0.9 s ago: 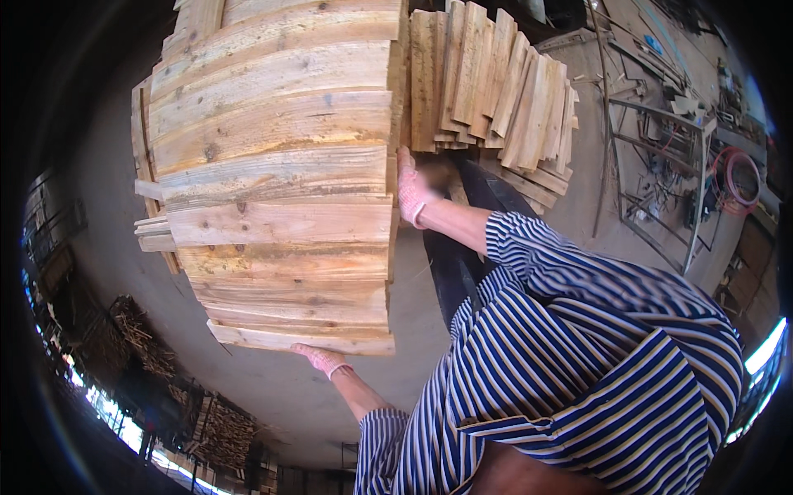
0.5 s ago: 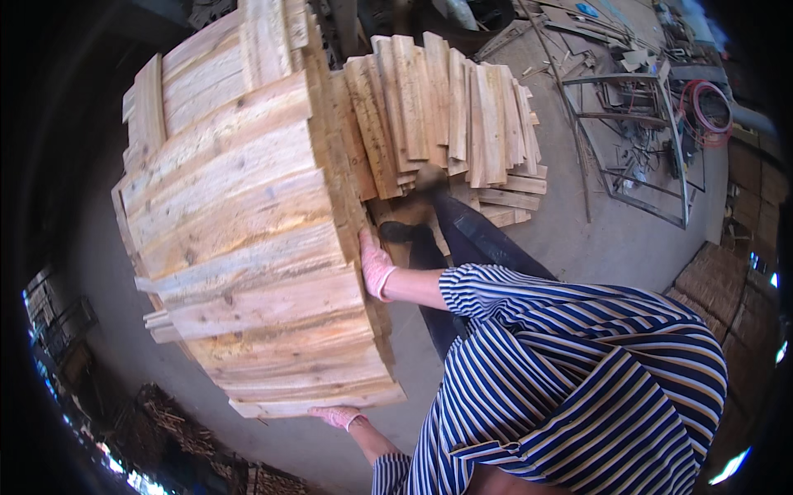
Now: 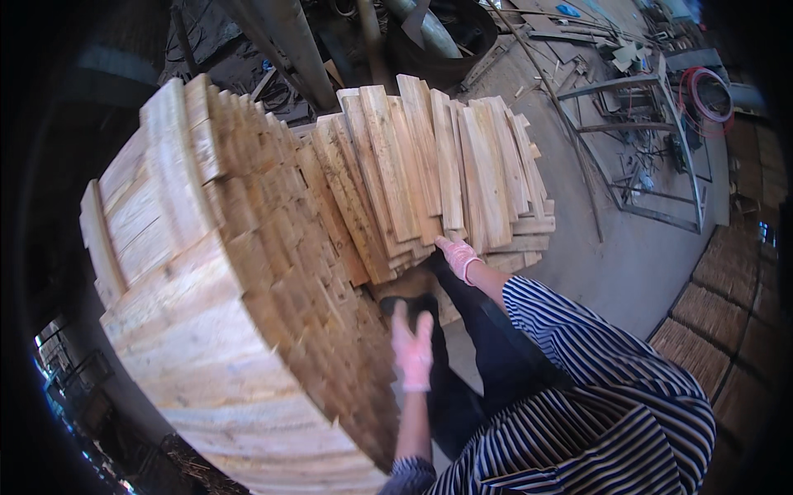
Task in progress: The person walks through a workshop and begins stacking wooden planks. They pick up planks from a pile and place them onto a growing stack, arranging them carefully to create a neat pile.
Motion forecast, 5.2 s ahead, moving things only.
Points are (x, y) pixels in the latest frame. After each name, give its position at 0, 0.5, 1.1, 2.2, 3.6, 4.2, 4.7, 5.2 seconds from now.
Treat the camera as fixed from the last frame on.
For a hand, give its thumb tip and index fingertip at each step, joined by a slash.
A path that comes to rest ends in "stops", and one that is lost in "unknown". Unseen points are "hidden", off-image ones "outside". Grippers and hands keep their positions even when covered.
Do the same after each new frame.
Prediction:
bundle of wooden planks: (388, 163) (379, 166) (384, 192) (114, 484) (171, 341) (112, 316) (127, 194) (116, 188)
left hand: (423, 318)/(396, 307) (401, 225)/(362, 240) (421, 257)/(382, 264) outside (143, 384)/(144, 334) (142, 314)/(115, 317) (183, 274)/(136, 280) (318, 341)/(300, 308)
right hand: (433, 239)/(444, 237) (396, 199)/(419, 179) (398, 198)/(417, 192) outside/(131, 471) (111, 309)/(95, 268) (105, 353)/(84, 310) (114, 191)/(105, 183) (359, 145)/(370, 126)

